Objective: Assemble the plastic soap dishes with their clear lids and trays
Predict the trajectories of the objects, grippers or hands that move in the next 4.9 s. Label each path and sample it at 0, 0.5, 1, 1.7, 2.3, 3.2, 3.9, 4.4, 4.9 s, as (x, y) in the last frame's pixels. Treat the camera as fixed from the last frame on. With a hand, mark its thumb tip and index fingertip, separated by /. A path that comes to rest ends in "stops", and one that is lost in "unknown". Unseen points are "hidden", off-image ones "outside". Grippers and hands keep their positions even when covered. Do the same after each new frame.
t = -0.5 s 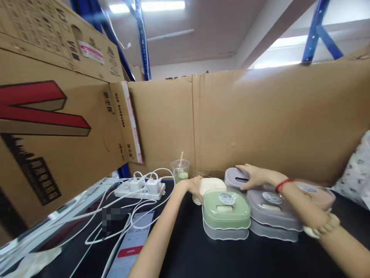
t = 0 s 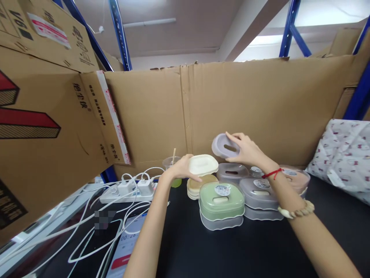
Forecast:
cream soap tray: (203, 164) (204, 161) (216, 154) (213, 150) (214, 154) (210, 151) (225, 165) hidden hidden
lavender slotted soap dish: (227, 147) (223, 153) (222, 149) (222, 144) (214, 153) (211, 150) (225, 164) (220, 158) (219, 159)
clear lid with sticker: hidden hidden hidden hidden hidden hidden (234, 150) (220, 152) (217, 151)
left hand: (200, 182)/(194, 157) (220, 172)/(212, 145) (208, 141)/(206, 134) (206, 141)/(205, 140) (206, 140)/(204, 142) (197, 142)/(199, 142) (210, 143)/(222, 153) (203, 140)/(215, 143) (203, 150)/(212, 148)
right hand: (226, 159)/(224, 134) (223, 167)/(217, 138) (219, 168)/(223, 124) (221, 141)/(224, 134) (221, 145)/(219, 140) unknown

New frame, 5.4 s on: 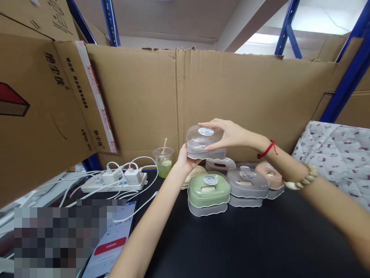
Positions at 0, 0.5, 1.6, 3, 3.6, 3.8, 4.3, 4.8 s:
lavender slotted soap dish: (206, 150) (205, 151) (205, 147) (202, 144) (215, 133) (214, 136) (215, 139) (214, 143)
clear lid with sticker: (205, 139) (204, 144) (204, 142) (202, 139) (217, 131) (215, 135) (215, 138) (213, 139)
clear lid with sticker: hidden (211, 138) (249, 162) hidden hidden hidden hidden hidden
left hand: (192, 144)/(198, 140) (187, 136)/(199, 136) (192, 141)/(195, 139) (188, 129)/(199, 130) (211, 137)/(199, 126) (208, 133)/(196, 125) (206, 134)/(199, 126) (200, 130)/(204, 135)
right hand: (203, 152)/(197, 127) (211, 160)/(198, 129) (250, 170)/(239, 160) (209, 143)/(203, 128) (229, 130)/(225, 116) (224, 135)/(226, 117) (225, 132)/(224, 120) (216, 141)/(218, 125)

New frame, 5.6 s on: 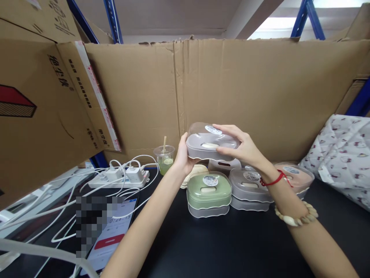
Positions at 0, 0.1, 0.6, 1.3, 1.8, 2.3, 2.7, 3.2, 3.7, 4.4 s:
lavender slotted soap dish: (211, 148) (211, 147) (211, 147) (213, 150) (215, 141) (285, 150) (300, 169) (304, 167) stops
clear lid with sticker: (212, 137) (212, 140) (211, 140) (213, 143) (214, 137) (288, 144) (301, 164) (305, 162) stops
lavender slotted soap dish: (225, 165) (225, 165) (225, 165) (225, 165) (225, 165) (225, 165) (225, 165) (225, 165) (225, 165) (223, 148)
left hand: (187, 132)/(200, 134) (186, 129)/(200, 133) (193, 129)/(201, 134) (195, 134)/(204, 138) (207, 132)/(208, 134) (254, 160)/(237, 152) (259, 185)/(255, 177) (258, 255)/(279, 249) unknown
right hand: (212, 152)/(209, 130) (212, 152)/(209, 131) (216, 143)/(213, 124) (215, 147)/(211, 133) (224, 133)/(220, 125) (288, 169)/(274, 131) (313, 185)/(283, 153) (312, 170)/(289, 142) (231, 166)/(235, 164) (226, 162)/(216, 139)

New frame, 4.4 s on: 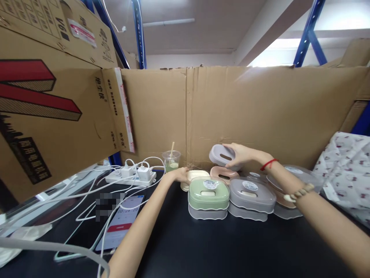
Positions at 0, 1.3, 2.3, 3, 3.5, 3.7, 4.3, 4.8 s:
cream soap tray: (198, 176) (215, 151) (213, 157) hidden hidden hidden (229, 158) (333, 243)
lavender slotted soap dish: (225, 156) (215, 151) (214, 156) (228, 166) (220, 159) (220, 159) (233, 160) (337, 245)
clear lid with sticker: (254, 177) hidden hidden (227, 156) (222, 150) (221, 150) (233, 153) (336, 237)
left hand: (192, 186)/(193, 172) (210, 144)/(206, 145) (201, 146)/(203, 148) (218, 149)/(221, 150) (200, 139)/(214, 145) (203, 141)/(211, 143) (221, 146)/(222, 145) (188, 172)/(190, 163)
right hand: (226, 168)/(218, 148) (230, 140)/(221, 146) unknown

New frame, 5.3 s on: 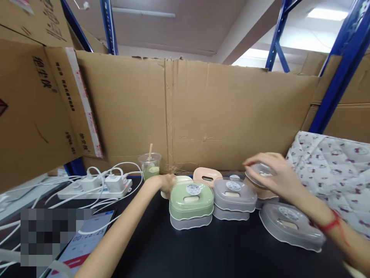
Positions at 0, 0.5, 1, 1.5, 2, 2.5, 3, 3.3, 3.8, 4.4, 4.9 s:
cream soap tray: (179, 183) (181, 168) (187, 157) (187, 161) (202, 148) (197, 150) (186, 152) (186, 150) (185, 155) (184, 154) (171, 145)
pink slotted soap dish: (208, 178) (204, 176) (220, 140) (202, 151) (203, 148) (198, 149) (189, 152) (189, 150) (187, 154) (187, 154) (176, 145)
clear lid with sticker: (234, 178) (234, 178) (234, 178) (234, 178) (234, 178) (234, 178) (234, 175) (234, 173) (233, 171) (214, 145) (200, 173)
clear lid with sticker: hidden hidden hidden hidden hidden hidden hidden hidden hidden (221, 159) (201, 177)
left hand: (169, 195)/(177, 179) (177, 183)/(179, 159) (187, 172)/(177, 134) (199, 170)/(187, 132) (210, 171)/(188, 131) (189, 147)/(188, 144) (179, 143)/(180, 140) (176, 143)/(180, 138) (176, 148)/(179, 143) (174, 147)/(177, 144) (162, 141)/(164, 138)
right hand: (247, 165)/(245, 166) (207, 193)/(198, 174) (215, 151)/(222, 132) (207, 168)/(206, 135) (210, 145)/(204, 141) (211, 143)/(207, 138) (217, 176)/(222, 175) (220, 178)/(223, 176) (235, 185)/(228, 173) (212, 151)/(215, 148) (200, 182)/(196, 169)

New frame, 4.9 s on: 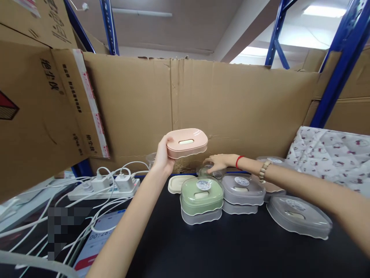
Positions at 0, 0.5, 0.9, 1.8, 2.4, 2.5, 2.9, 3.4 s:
cream soap tray: (186, 142) (199, 153) (204, 153) stops
pink slotted soap dish: (187, 143) (200, 153) (205, 154) stops
clear lid with sticker: (209, 169) (217, 137) (207, 147) (207, 151) (207, 149) (209, 146) (206, 152) (206, 150)
left hand: (173, 139)/(175, 136) (187, 140)/(192, 141) (198, 140)/(201, 140) (194, 141)/(200, 142) (193, 148)/(205, 148) (191, 148)/(202, 146) (192, 150)/(203, 148) (185, 142)/(201, 145)
right hand: (208, 179)/(203, 167) (214, 143)/(209, 132) (208, 150)/(201, 136) (211, 159)/(209, 132) (212, 159)/(211, 140) (214, 156)/(213, 137) (212, 159)/(209, 144) (212, 165)/(210, 144)

